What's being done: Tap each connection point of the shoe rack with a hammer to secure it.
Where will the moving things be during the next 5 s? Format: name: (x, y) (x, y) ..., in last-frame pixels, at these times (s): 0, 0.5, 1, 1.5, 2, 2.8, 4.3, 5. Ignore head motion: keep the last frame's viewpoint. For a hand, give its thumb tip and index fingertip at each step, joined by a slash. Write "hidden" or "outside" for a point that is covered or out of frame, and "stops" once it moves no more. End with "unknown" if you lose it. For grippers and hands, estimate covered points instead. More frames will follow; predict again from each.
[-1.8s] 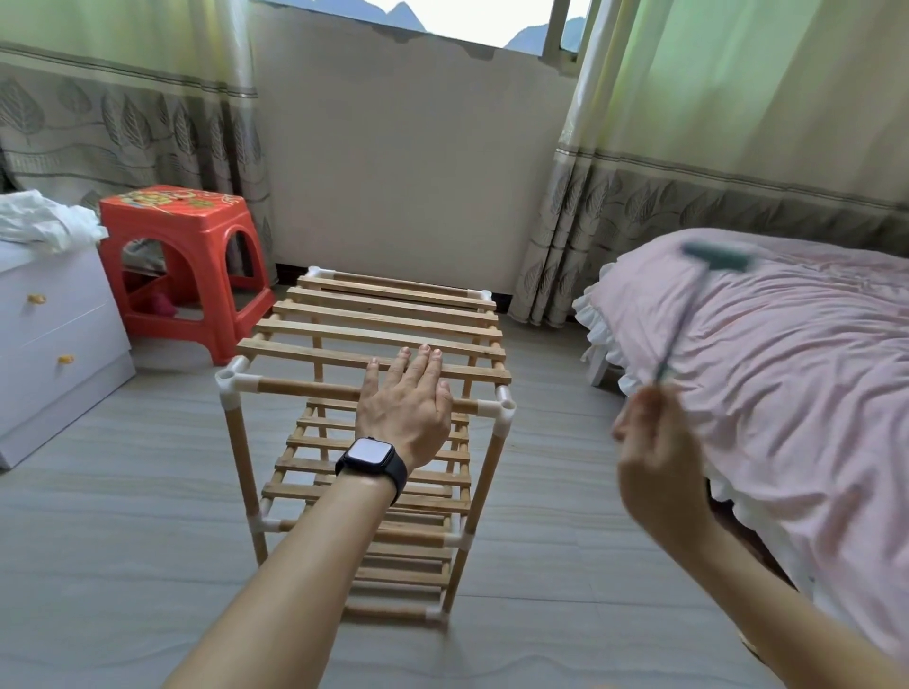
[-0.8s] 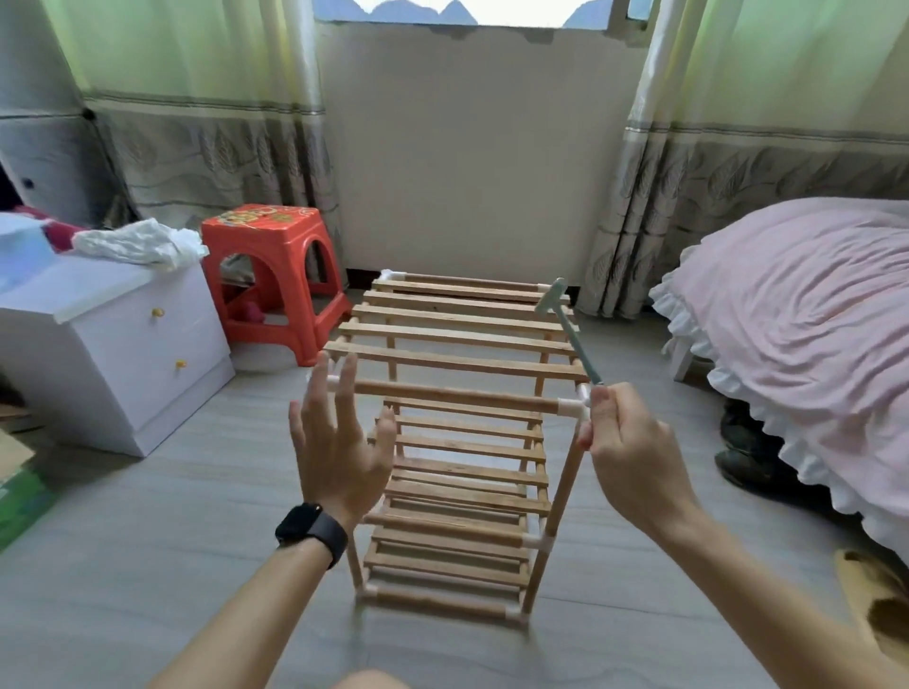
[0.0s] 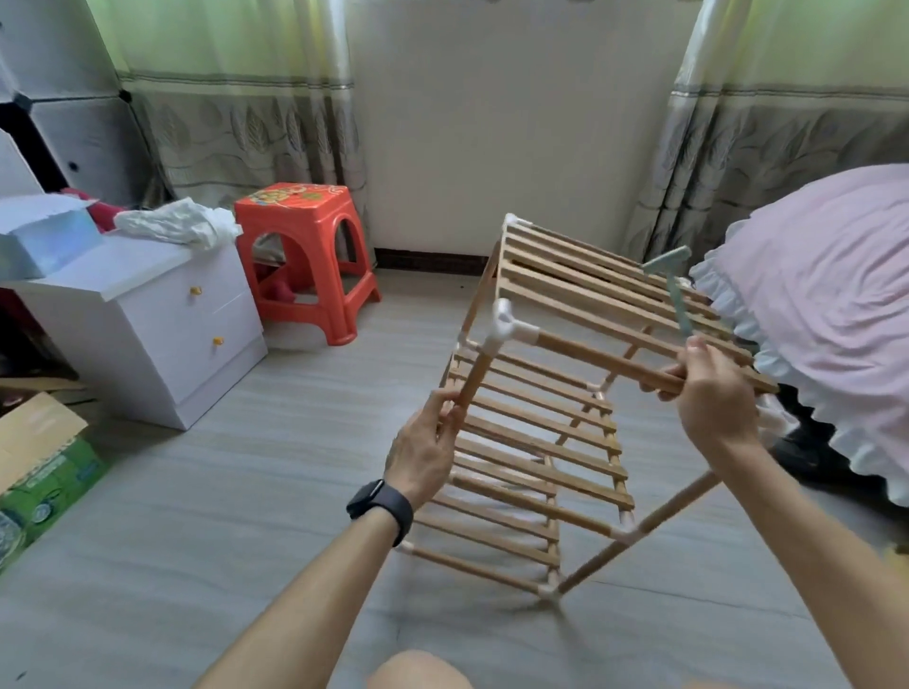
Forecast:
wooden slatted shoe rack: (561, 405) (586, 427) (545, 458) (560, 468) (552, 469) (538, 468) stops
small teal hammer: (677, 298) (817, 480) (820, 520) (823, 564) (766, 575) (763, 582) (791, 554) (798, 548)
left hand: (459, 406)/(464, 398) (633, 435)/(604, 433) (633, 507)/(599, 504) (655, 560)/(647, 501) (680, 565)/(671, 508) (676, 564)/(667, 508) (681, 571)/(668, 509) (689, 580)/(672, 514)
right hand: (700, 334)/(663, 368) (814, 510)/(767, 516) (690, 583)/(668, 590) (831, 625)/(807, 649) (811, 641)/(821, 674) (805, 635)/(810, 668) (827, 616)/(820, 644) (824, 609)/(821, 649)

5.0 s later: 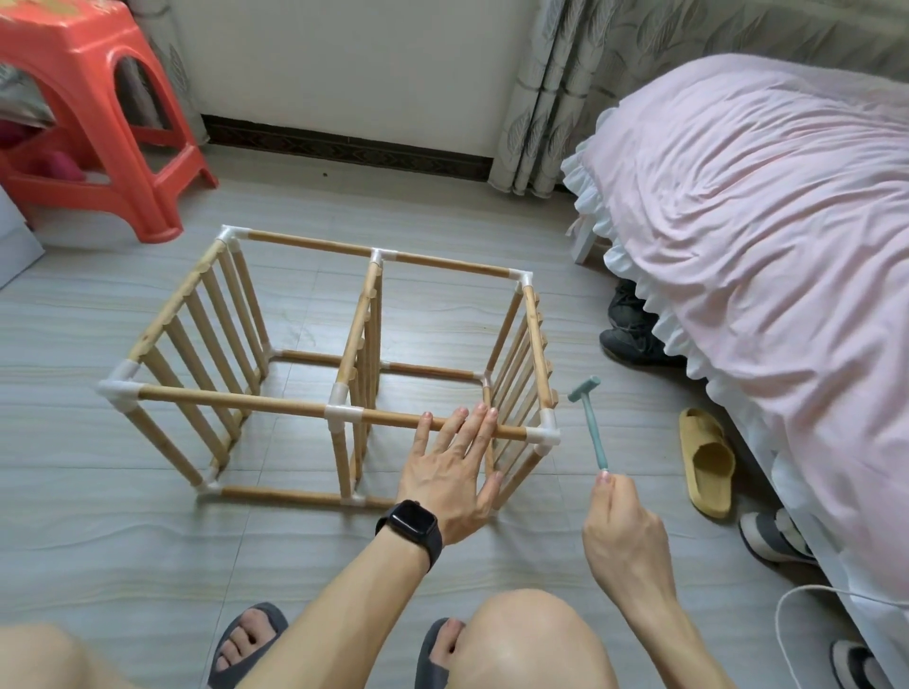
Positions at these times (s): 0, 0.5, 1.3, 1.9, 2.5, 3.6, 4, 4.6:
wooden slatted shoe rack: (355, 372) (362, 362) (364, 354) (365, 352) (362, 354) (363, 355) (362, 362) (351, 358)
small teal hammer: (592, 423) (541, 285) (590, 192) (520, 270) (542, 281) (568, 274) (455, 267) (395, 249)
left hand: (499, 464)/(491, 404) (391, 312)/(372, 271) (381, 312)/(365, 275) (382, 313)/(364, 277) (383, 314)/(365, 278) (384, 316)/(367, 280) (371, 361)/(364, 315) (361, 362)/(359, 318)
right hand: (604, 474)/(596, 507) (555, 313)/(544, 344) (567, 246)/(561, 264) (546, 281)/(538, 306) (560, 297)/(559, 322) (584, 295)/(574, 319) (472, 285)/(470, 316) (409, 261)/(418, 285)

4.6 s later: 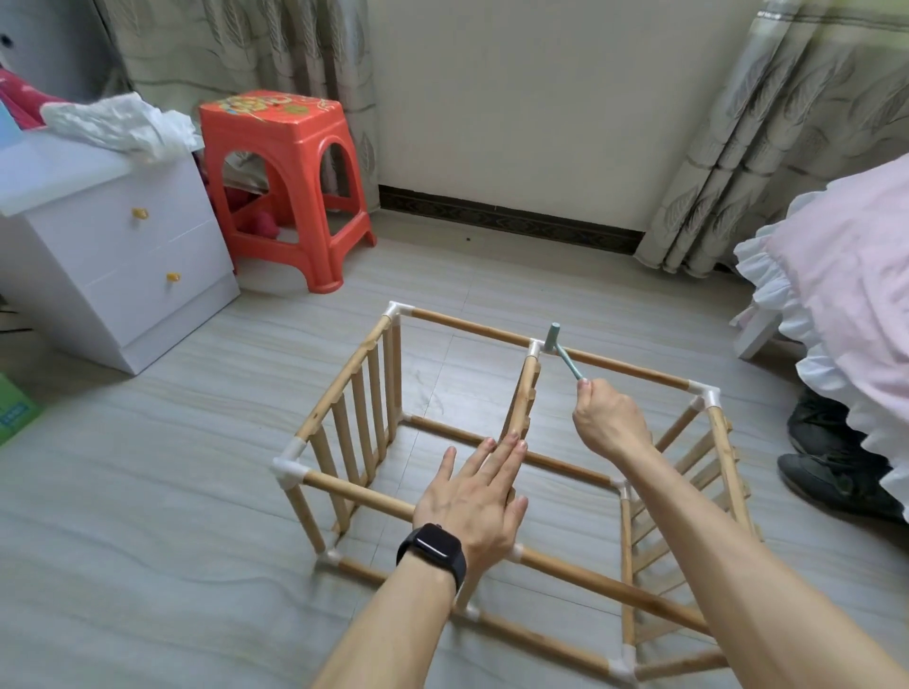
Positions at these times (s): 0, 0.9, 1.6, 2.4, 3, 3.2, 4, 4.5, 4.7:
wooden slatted shoe rack: (511, 483) (501, 471) (557, 458) (573, 498) (568, 497) (572, 494) (589, 490) (594, 502) (586, 498)
small teal hammer: (567, 357) (618, 277) (669, 440) (613, 556) (788, 550) (718, 511) (630, 558) (496, 554) (445, 540)
left hand: (523, 491)/(524, 436) (522, 493)/(523, 437) (584, 464)/(568, 416) (492, 538)/(482, 470) (489, 542)/(481, 471) (491, 540)/(484, 468) (552, 560)/(548, 477) (397, 524)/(364, 464) (404, 534)/(396, 503)
right hand: (584, 374)/(586, 399) (611, 331)/(599, 351) (693, 488)/(677, 527) (649, 618)/(654, 655) (716, 612)/(688, 634) (725, 613)/(701, 639) (651, 622)/(648, 666) (526, 620)/(541, 651) (479, 599)/(495, 633)

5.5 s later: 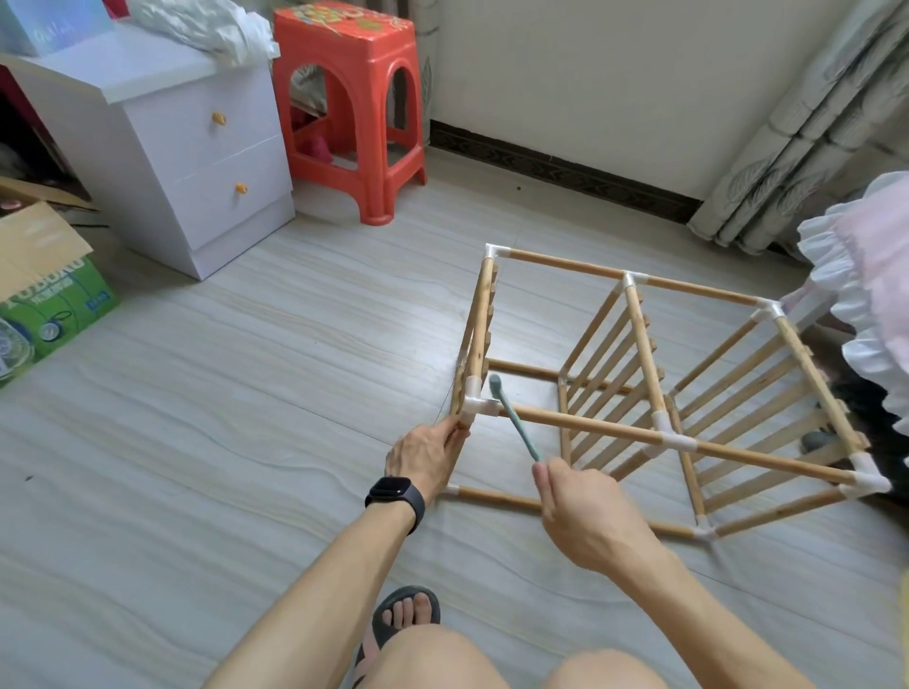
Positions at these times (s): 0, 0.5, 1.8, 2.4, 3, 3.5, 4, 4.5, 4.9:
wooden slatted shoe rack: (639, 401) (641, 400) (658, 439) (640, 428) (629, 409) (636, 417) (640, 425) (663, 428) (659, 452)
small teal hammer: (514, 419) (502, 423) (530, 309) (475, 309) (579, 182) (488, 301) (577, 311) (759, 478) (680, 430)
left hand: (462, 424)/(461, 417) (462, 423)/(460, 416) (477, 376)/(448, 317) (467, 387)/(454, 368) (466, 378)/(454, 362) (470, 380)/(454, 360) (466, 361)/(450, 341) (463, 355)/(468, 358) (468, 443)/(460, 448)
right hand: (539, 444)/(547, 481) (534, 453)/(540, 485) (559, 346)/(557, 379) (509, 326)/(510, 360) (557, 251)/(539, 279) (512, 320)/(517, 355) (603, 351)/(592, 390) (782, 540)/(735, 537) (710, 481)/(691, 503)

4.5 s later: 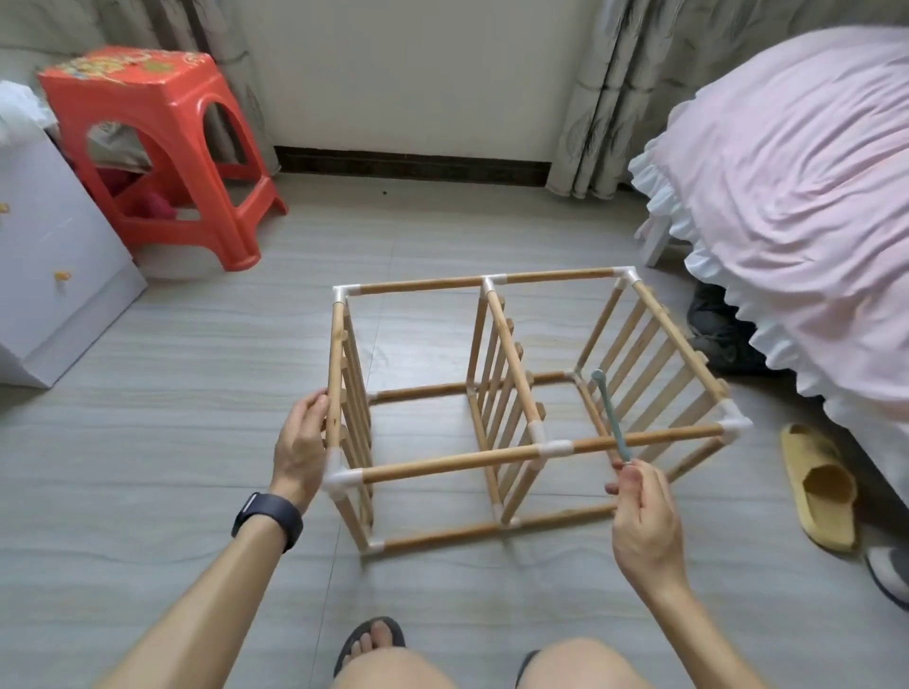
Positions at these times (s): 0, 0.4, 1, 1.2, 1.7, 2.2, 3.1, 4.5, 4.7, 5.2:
wooden slatted shoe rack: (511, 405) (517, 421) (505, 417) (500, 412) (499, 435) (506, 447) (505, 407) (500, 404) (502, 398) (505, 398)
small teal hammer: (612, 416) (543, 395) (491, 256) (487, 257) (513, 277) (569, 434) (546, 462) (575, 431) (604, 400) (552, 439)
left hand: (322, 394)/(338, 392) (349, 480)/(347, 486) (324, 261)/(327, 303) (338, 286)/(335, 291) (368, 335)/(354, 307) (512, 480)/(508, 423) (429, 464)/(415, 403) (419, 446)/(410, 393) (422, 439)/(413, 386) (424, 445)/(415, 387)
right hand: (637, 466)/(611, 474) (578, 433)/(571, 457) (527, 264)/(530, 286) (517, 273)/(521, 291) (542, 300)/(535, 322) (608, 471)/(604, 507) (584, 509)/(586, 552) (617, 475)/(619, 534) (660, 464)/(635, 517) (589, 467)/(582, 518)

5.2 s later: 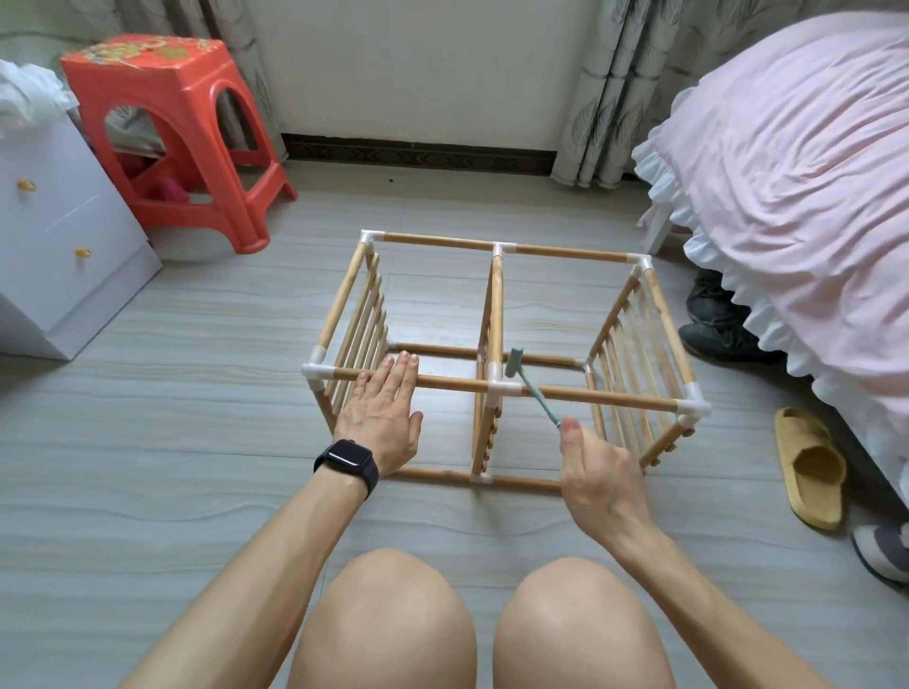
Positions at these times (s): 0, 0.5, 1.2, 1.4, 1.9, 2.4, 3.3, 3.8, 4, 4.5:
small teal hammer: (534, 389) (504, 416) (732, 431) (733, 439) outside (755, 435) (775, 411) (709, 276) (685, 255) (681, 210)
left hand: (419, 402)/(411, 348) (418, 407)/(408, 352) (620, 421)/(618, 373) (623, 420)/(615, 373) (621, 421)/(612, 373) (621, 427)/(613, 375) (612, 444)/(611, 382) (521, 318)/(508, 278) stops
right hand: (567, 413)/(560, 461) (543, 441)/(549, 480) (748, 484)/(730, 515) (751, 484)/(738, 511) (892, 436)/(835, 462) (782, 463)/(757, 497) (784, 461)/(768, 513) (731, 305)/(714, 347) (703, 278)/(692, 315) (703, 233)/(690, 271)

